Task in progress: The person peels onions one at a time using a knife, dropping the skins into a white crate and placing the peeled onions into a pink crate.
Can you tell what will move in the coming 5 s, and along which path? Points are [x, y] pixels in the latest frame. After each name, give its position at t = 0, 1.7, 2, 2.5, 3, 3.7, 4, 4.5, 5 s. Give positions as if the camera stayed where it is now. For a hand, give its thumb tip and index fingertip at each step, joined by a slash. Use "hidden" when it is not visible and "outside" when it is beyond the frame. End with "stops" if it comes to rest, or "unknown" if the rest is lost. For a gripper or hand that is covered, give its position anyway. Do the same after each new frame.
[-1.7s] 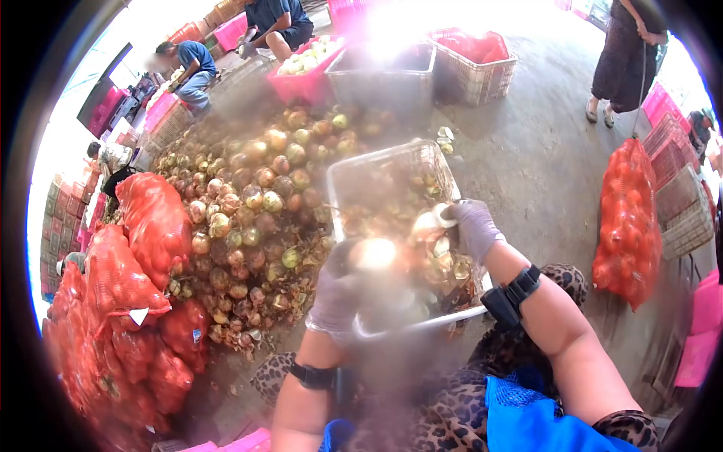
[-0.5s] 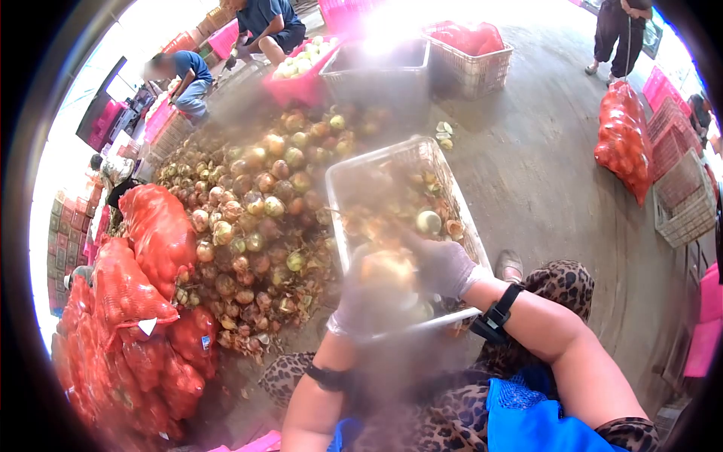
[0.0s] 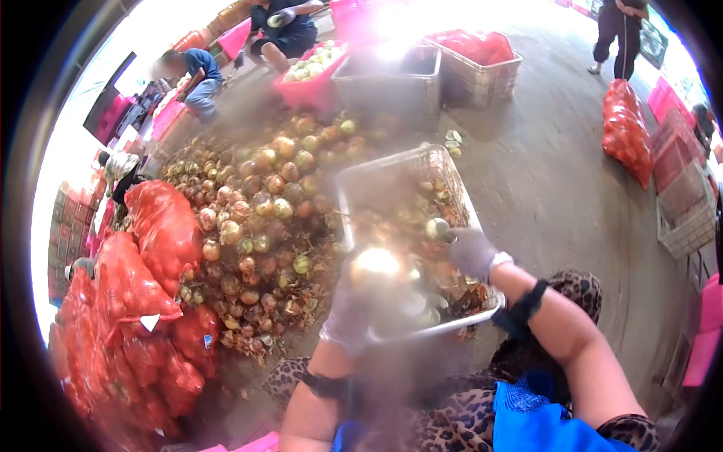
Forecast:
small peeling knife: hidden [442, 217] [440, 216] [423, 209] [421, 229] [426, 222] [416, 227] [430, 223] [424, 229]
large white onion: [376, 269] [394, 255] [397, 254] [391, 259] [398, 261] [397, 250] [400, 258] [407, 270] [392, 251]
left hand: [381, 283]/[374, 245] [391, 270]/[395, 233] [394, 263]/[397, 233] [399, 275]/[394, 239] [403, 271]/[392, 238] [405, 272]/[401, 233] [408, 281]/[398, 232] [416, 300]/[404, 239] [417, 266]/[393, 231]
right hand: [449, 250]/[447, 244] [423, 258]/[410, 239] [424, 255]/[421, 240] [426, 243]/[425, 215] [428, 259]/[409, 238] [419, 269]/[411, 232] [422, 273]/[414, 231] [430, 245]/[420, 217] [421, 262]/[419, 227]

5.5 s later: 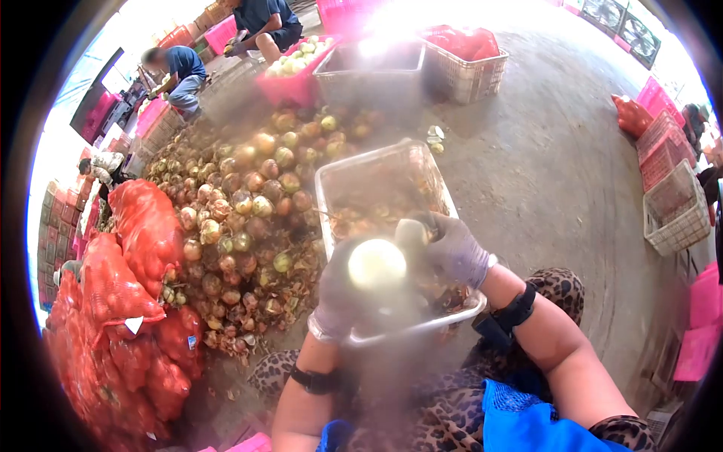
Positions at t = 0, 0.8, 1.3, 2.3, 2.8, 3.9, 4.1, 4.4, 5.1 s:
small peeling knife: [423, 224] [407, 253] [396, 272] [388, 288] [381, 282] hidden hidden hidden [392, 249]
large white onion: [377, 266] [358, 237] [347, 251] [364, 279] [360, 269] [331, 266] [192, 353] outside hidden
left hand: [398, 297]/[369, 235] [357, 250]/[348, 218] [377, 278]/[343, 221] [327, 255]/[372, 263] [326, 252]/[362, 253] [300, 250]/[312, 257] [164, 349]/[184, 337] outside [258, 279]/[257, 277]
right hand: [412, 248]/[407, 222] [381, 272]/[380, 263] [403, 285]/[403, 277] [398, 305]/[386, 301] [390, 297]/[402, 295] [430, 277]/[438, 276] [430, 271]/[434, 266] [419, 300]/[422, 291] [398, 256]/[397, 248]

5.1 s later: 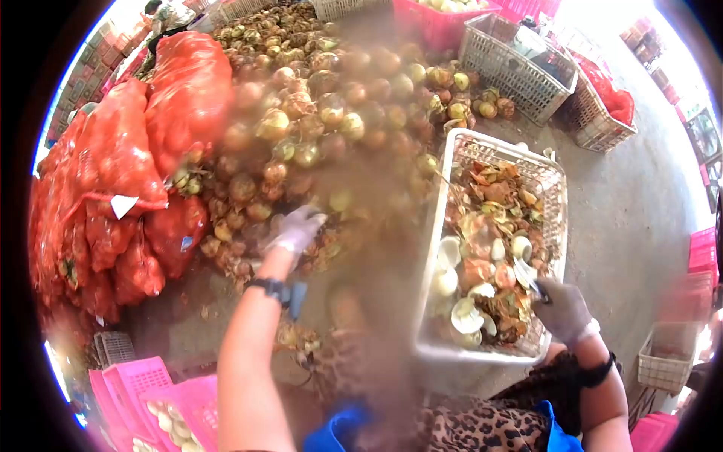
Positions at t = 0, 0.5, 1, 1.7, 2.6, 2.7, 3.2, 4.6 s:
small peeling knife: [535, 287] [528, 272] [542, 298] [546, 299] [567, 328] [559, 318] [558, 318] [581, 267]
yellow-green onion: [341, 201] [341, 201] [399, 226] [536, 251] [674, 370] [666, 367] [657, 382] [675, 402]
left hand: [320, 218]/[318, 212] [347, 218]/[341, 201] [386, 240]/[383, 223] [448, 240]/[459, 194] [600, 341]/[579, 264] [582, 329]/[577, 259] [571, 335]/[564, 295] [583, 364]/[585, 298]
right hand: [541, 299]/[540, 288] [523, 291]/[520, 270] [538, 314]/[537, 291] [540, 324]/[541, 302] [559, 362]/[570, 344] [557, 349]/[566, 337] [558, 342]/[562, 337] [573, 298]/[576, 273]

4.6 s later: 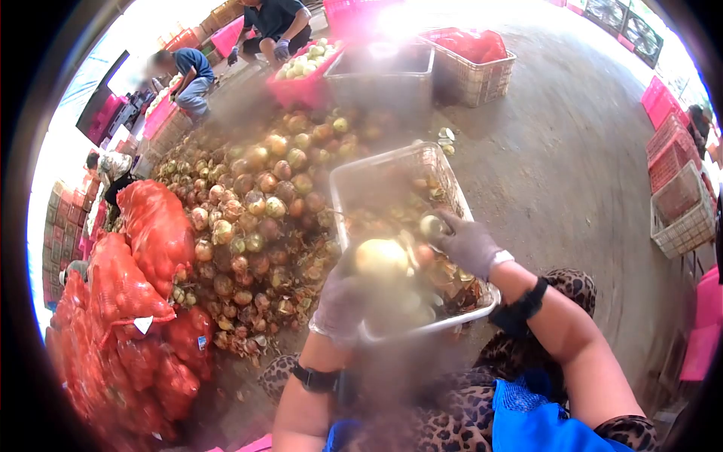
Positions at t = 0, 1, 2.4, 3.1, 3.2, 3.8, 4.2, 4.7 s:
small peeling knife: [429, 211] [425, 233] [442, 216] [444, 197] [443, 207] [415, 219] [389, 228] [424, 200]
yellow-green onion: [381, 261] [395, 268] [373, 241] [387, 252] [381, 251] [386, 252] [379, 256] [380, 250]
left hand: [378, 279]/[385, 234] [407, 283]/[390, 238] [387, 261]/[369, 221] [394, 265]/[392, 229] [383, 268]/[383, 227] [406, 267]/[379, 228] [401, 270]/[375, 231] [393, 273]/[385, 228]
right hand: [433, 238]/[436, 218] [425, 262]/[420, 240] [420, 253]/[416, 243] [437, 228]/[424, 223] [430, 225]/[428, 216] [421, 260]/[410, 249] [412, 279]/[404, 265] [425, 238]/[417, 207]

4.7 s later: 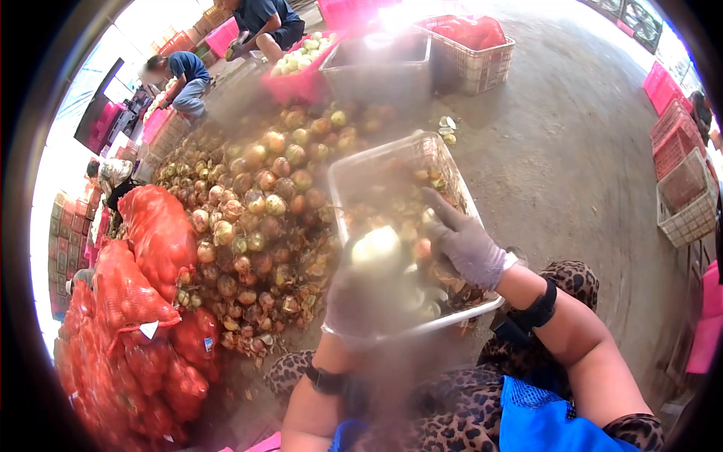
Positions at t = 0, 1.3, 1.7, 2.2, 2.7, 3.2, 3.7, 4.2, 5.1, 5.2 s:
small peeling knife: [423, 194] [399, 218] [416, 204] [398, 223] [433, 197] [395, 228] [424, 202] [420, 216] [414, 236] [407, 238]
yellow-green onion: [376, 251] [375, 243] [380, 240] [387, 253] [397, 260] [381, 255] [379, 261] [200, 446] hidden hidden
left hand: [390, 275]/[382, 226] [373, 251]/[383, 226] [383, 256]/[388, 223] [407, 269]/[392, 232] [404, 274]/[403, 236] [382, 262]/[406, 241] [416, 287]/[373, 223] [196, 451]/[190, 433] [315, 304]/[311, 296] [332, 297]/[329, 285]
right hand: [425, 235]/[416, 202] [413, 273]/[399, 232] [415, 250]/[405, 226] [417, 281]/[402, 264] [426, 219]/[419, 206] [413, 264]/[396, 223] [436, 223]/[430, 199] [422, 263]/[411, 245] stops

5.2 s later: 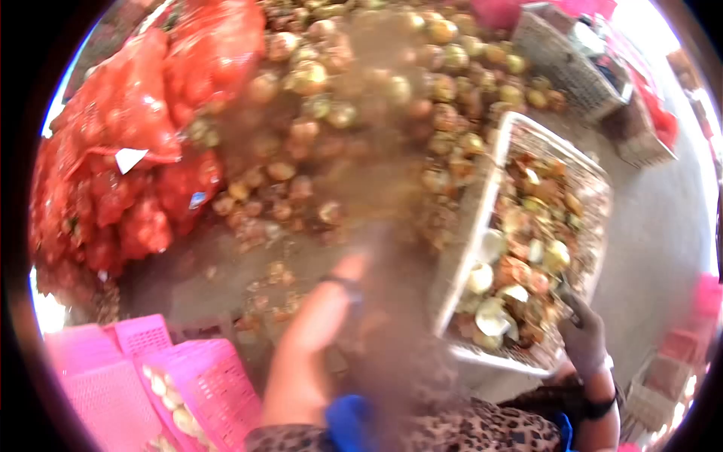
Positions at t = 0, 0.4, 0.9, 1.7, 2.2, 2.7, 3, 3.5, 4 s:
small peeling knife: [564, 287] hidden hidden hidden [597, 354] [604, 354] [599, 351] [571, 332] [653, 338]
brown-skinned onion: hidden [385, 221] [651, 343] [635, 335] [619, 337] [634, 344] [604, 350] [591, 339] [614, 352]
left hand: [401, 249]/[404, 232] [401, 232]/[391, 208] [631, 369]/[629, 330] [637, 363]/[643, 292] [628, 356]/[624, 298] [642, 369]/[647, 284] [623, 354]/[609, 315] [607, 347]/[591, 304] [621, 372]/[615, 311]
right hand: [567, 326]/[567, 299] [571, 329]/[567, 301] [628, 325]/[616, 294] [643, 359]/[658, 327] [598, 369]/[598, 356] [600, 371]/[591, 364] [601, 365]/[596, 359] [561, 366]/[560, 346] [639, 352]/[634, 342]

